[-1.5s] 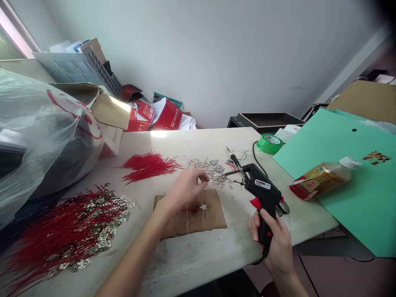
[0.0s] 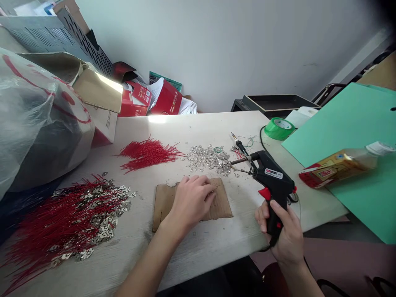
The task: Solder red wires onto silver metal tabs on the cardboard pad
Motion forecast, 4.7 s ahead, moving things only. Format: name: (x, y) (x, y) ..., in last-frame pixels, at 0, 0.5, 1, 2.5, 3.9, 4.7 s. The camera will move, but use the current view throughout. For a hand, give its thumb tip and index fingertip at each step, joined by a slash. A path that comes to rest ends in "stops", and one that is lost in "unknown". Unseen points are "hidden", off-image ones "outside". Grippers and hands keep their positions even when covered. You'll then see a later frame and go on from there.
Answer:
black soldering gun: (275, 181) (275, 181) (276, 185) (271, 187) (269, 199) (254, 205)
left hand: (213, 191)/(214, 194) (205, 182)/(208, 184) (188, 200)/(191, 201) (185, 196)/(186, 203) (194, 197)/(197, 198) (194, 199)/(196, 202)
right hand: (272, 200)/(272, 215) (272, 200)/(272, 217) (271, 199)/(263, 196) (268, 200)/(256, 196) (266, 215)/(255, 212) (248, 213)/(252, 236)

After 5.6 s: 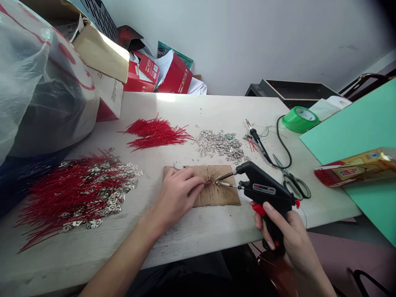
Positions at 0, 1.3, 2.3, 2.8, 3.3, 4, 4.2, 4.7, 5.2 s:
right hand: (263, 200)/(251, 210) (262, 202)/(258, 223) (262, 202)/(253, 212) (262, 202)/(252, 210) (262, 202)/(262, 227) (261, 202)/(254, 213) (262, 202)/(256, 216) (262, 203)/(260, 223) (263, 202)/(261, 222)

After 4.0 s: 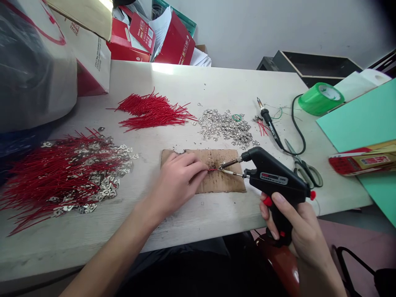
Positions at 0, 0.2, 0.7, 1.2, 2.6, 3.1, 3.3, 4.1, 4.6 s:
right hand: (271, 190)/(260, 201) (273, 191)/(263, 205) (273, 192)/(267, 212) (274, 191)/(268, 211) (275, 189)/(263, 202) (272, 192)/(267, 211) (272, 192)/(267, 213) (270, 192)/(264, 209) (270, 192)/(259, 196)

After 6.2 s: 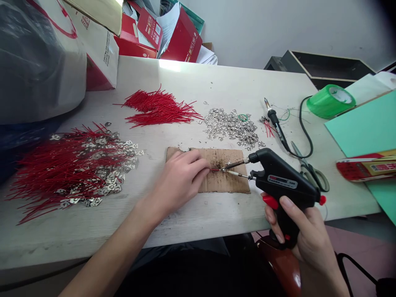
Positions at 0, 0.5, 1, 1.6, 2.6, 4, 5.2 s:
black soldering gun: (285, 188) (286, 187) (286, 191) (283, 188) (273, 189) (258, 187) (259, 186)
red wire: (213, 169) (213, 169) (191, 160) (196, 162) (195, 166) stops
left hand: (208, 167)/(209, 171) (207, 168)/(209, 172) (183, 160)/(188, 163) (188, 162)/(192, 164) (187, 165)/(190, 170) stops
right hand: (279, 194)/(267, 198) (279, 193)/(267, 202) (278, 199)/(268, 208) (278, 194)/(270, 213) (263, 201)/(255, 213) (244, 196)/(244, 217) (247, 198)/(245, 216)

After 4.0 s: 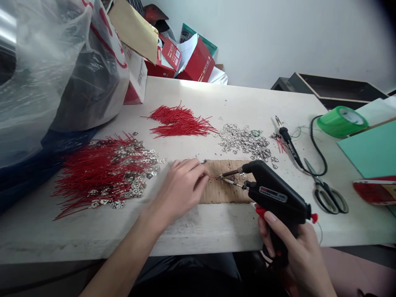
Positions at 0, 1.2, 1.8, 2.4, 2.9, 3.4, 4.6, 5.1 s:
black soldering gun: (276, 200) (277, 200) (277, 199) (276, 200) (278, 200) (279, 201) (286, 200) (317, 184)
red wire: (212, 177) (212, 178) (212, 178) (212, 177) (212, 177) (212, 178) (211, 175) (98, 170)
left hand: (206, 175)/(208, 180) (206, 176)/(208, 180) (206, 176)/(208, 180) (206, 176)/(207, 181) (206, 176)/(207, 180) (206, 176)/(208, 180) (207, 176)/(208, 180) (85, 171)/(94, 176)
right hand: (263, 209)/(262, 231) (264, 211)/(262, 230) (266, 209)/(270, 232) (265, 211)/(269, 230) (263, 209)/(262, 232) (265, 212)/(262, 228) (271, 211)/(267, 227) unknown

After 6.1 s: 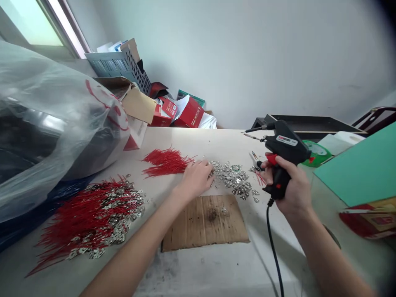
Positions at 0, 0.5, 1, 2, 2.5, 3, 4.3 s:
black soldering gun: (287, 149) (288, 151) (286, 152) (277, 153) (277, 152) (277, 152) (272, 156)
silver metal tab: hidden (219, 171) (215, 166) (223, 208) (229, 211) (229, 213) (227, 218)
left hand: (212, 175)/(213, 172) (218, 172)/(218, 175) (215, 167)/(214, 170) (216, 210)/(219, 216) (227, 212)/(226, 217) (226, 219)/(229, 220) (172, 167)/(173, 169)
right hand: (276, 155)/(268, 157) (280, 158)/(269, 160) (278, 160)/(268, 161) (274, 158)/(265, 161) (274, 158)/(266, 161) (274, 159)/(264, 162) (269, 162)/(262, 165)

